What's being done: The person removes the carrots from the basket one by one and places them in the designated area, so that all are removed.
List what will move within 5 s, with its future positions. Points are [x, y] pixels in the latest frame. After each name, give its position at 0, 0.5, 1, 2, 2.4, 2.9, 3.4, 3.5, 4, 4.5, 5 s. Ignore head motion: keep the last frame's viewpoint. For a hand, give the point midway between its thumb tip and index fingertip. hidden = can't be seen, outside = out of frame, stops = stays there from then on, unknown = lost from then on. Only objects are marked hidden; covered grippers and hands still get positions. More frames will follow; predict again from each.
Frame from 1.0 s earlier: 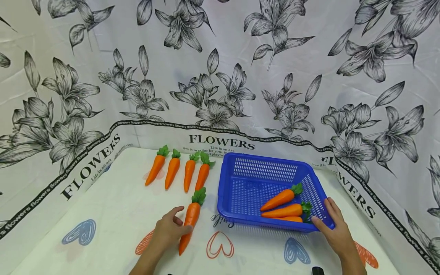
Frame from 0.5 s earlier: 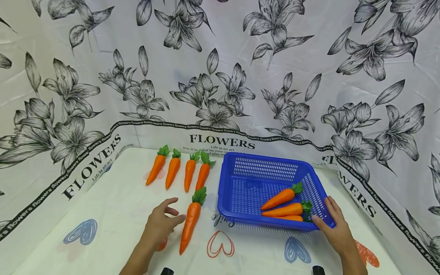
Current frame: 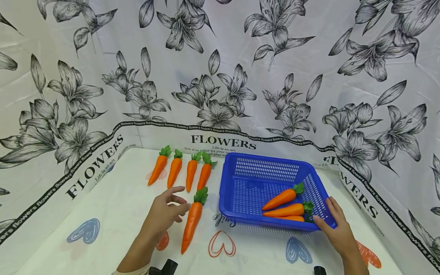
left hand: [183, 196] [196, 184] [220, 165] [256, 154] [263, 154] [270, 153] [273, 155] [273, 156] [275, 160] [280, 170] [284, 181]

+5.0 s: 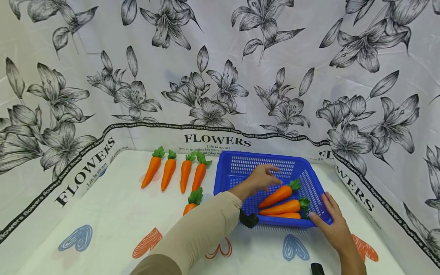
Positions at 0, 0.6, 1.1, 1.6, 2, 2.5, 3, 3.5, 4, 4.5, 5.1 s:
orange toy carrot: [280, 195] [282, 193] [282, 193] [283, 197] [282, 197] [283, 198] [284, 196] [288, 183] [284, 174] [279, 164] [267, 156]
left hand: [278, 178] [280, 196] [277, 198] [275, 202] [273, 204] [274, 203] [276, 201] [280, 191] [277, 183] [272, 173] [259, 166]

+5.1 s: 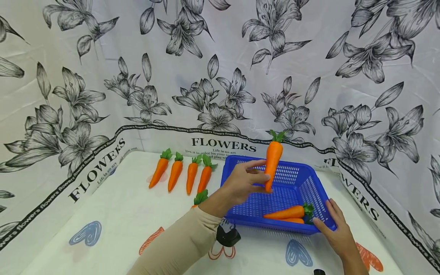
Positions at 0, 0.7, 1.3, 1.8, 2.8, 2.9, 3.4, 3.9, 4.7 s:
orange toy carrot: [273, 160] [244, 160] [226, 160] [204, 166] [174, 190] [174, 193] [174, 205] [172, 214] [171, 217]
left hand: [265, 169] [236, 169] [218, 169] [195, 177] [166, 199] [166, 201] [166, 213] [165, 223] [162, 228]

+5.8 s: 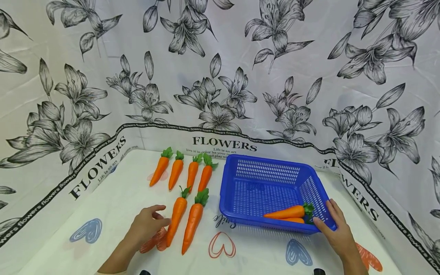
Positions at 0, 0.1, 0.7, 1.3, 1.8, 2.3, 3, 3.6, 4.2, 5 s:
left hand: [162, 216] [161, 211] [177, 181] [201, 164] [229, 157] [253, 153] [272, 148] [286, 159] [294, 168] [298, 195]

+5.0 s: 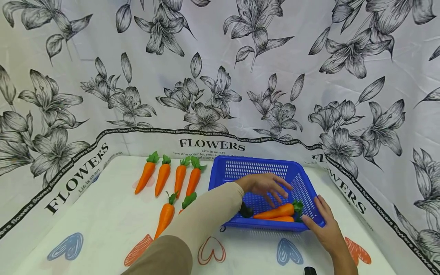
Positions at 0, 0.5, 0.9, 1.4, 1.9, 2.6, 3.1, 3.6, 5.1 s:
orange toy carrot: [279, 212] [279, 212] [278, 211] [273, 212] [274, 209] [279, 192] [281, 189] [276, 187] [209, 193]
left hand: [286, 194] [283, 204] [280, 208] [274, 211] [275, 208] [280, 186] [281, 177] [274, 173] [205, 175]

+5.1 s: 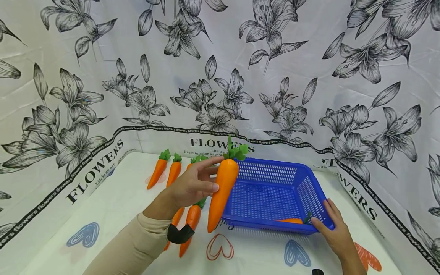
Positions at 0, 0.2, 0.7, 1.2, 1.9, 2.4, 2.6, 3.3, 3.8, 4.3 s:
orange toy carrot: [223, 189] [219, 190] [207, 190] [195, 193] [179, 195] [165, 194] [163, 195] [157, 198] [157, 205] [157, 209]
left hand: [219, 172] [215, 172] [202, 172] [190, 177] [172, 180] [159, 180] [156, 181] [150, 186] [152, 192] [152, 198]

